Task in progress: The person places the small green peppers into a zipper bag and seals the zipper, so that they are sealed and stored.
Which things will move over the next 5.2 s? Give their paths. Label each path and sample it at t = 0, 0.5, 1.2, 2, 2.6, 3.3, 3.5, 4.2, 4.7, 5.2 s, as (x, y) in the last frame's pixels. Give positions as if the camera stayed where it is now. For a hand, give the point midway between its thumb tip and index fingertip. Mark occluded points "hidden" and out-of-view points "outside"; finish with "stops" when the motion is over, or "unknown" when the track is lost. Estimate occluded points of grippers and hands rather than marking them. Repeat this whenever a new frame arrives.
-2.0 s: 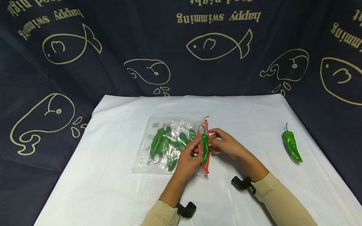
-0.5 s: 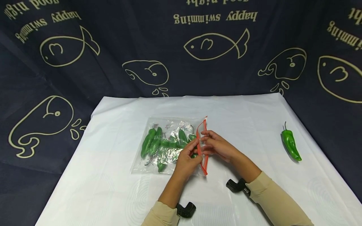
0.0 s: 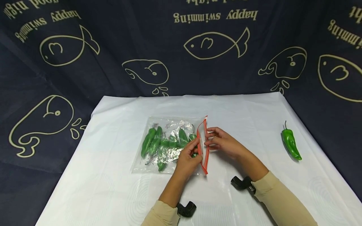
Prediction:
small green pepper: (291, 144) (291, 144) (291, 144) (291, 144) (291, 144) (291, 144) (291, 144) (285, 144) (273, 137) (257, 134)
right hand: (209, 136) (225, 129) (254, 127) (289, 126) (298, 132) (294, 135) (292, 135) (286, 134) (274, 129) (257, 126)

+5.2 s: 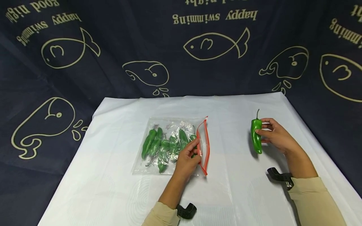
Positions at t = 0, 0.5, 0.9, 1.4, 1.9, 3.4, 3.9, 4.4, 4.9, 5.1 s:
small green pepper: (257, 136) (236, 136) (220, 138) (209, 140) (206, 145) (201, 147) (197, 148) stops
right hand: (258, 126) (237, 126) (221, 130) (210, 132) (207, 137) (204, 142) (204, 141) (209, 139) (216, 134) (217, 132)

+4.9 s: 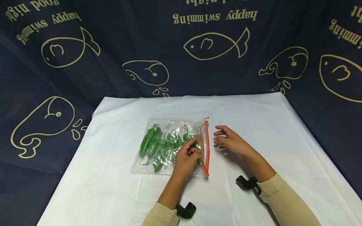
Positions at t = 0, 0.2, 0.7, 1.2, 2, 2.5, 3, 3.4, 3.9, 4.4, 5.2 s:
left hand: (199, 146) (197, 145) (197, 138) (197, 123) (196, 115) (203, 115) (202, 118) (202, 118) (203, 117) stops
right hand: (216, 134) (216, 132) (216, 125) (213, 122) (209, 121) stops

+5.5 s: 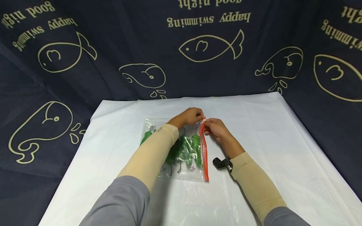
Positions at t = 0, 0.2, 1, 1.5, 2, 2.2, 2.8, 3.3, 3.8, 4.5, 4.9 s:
right hand: (204, 124) (203, 123) (204, 123) (203, 125) (204, 127) (204, 127) (203, 130) (203, 131) (203, 134) (203, 142) (204, 145)

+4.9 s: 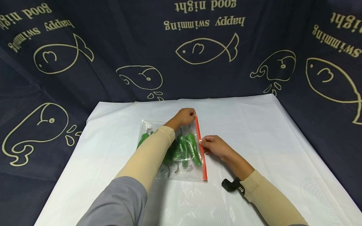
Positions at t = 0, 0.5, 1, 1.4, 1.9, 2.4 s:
right hand: (200, 146) (202, 150) (203, 155) (205, 159) (207, 166) (209, 170)

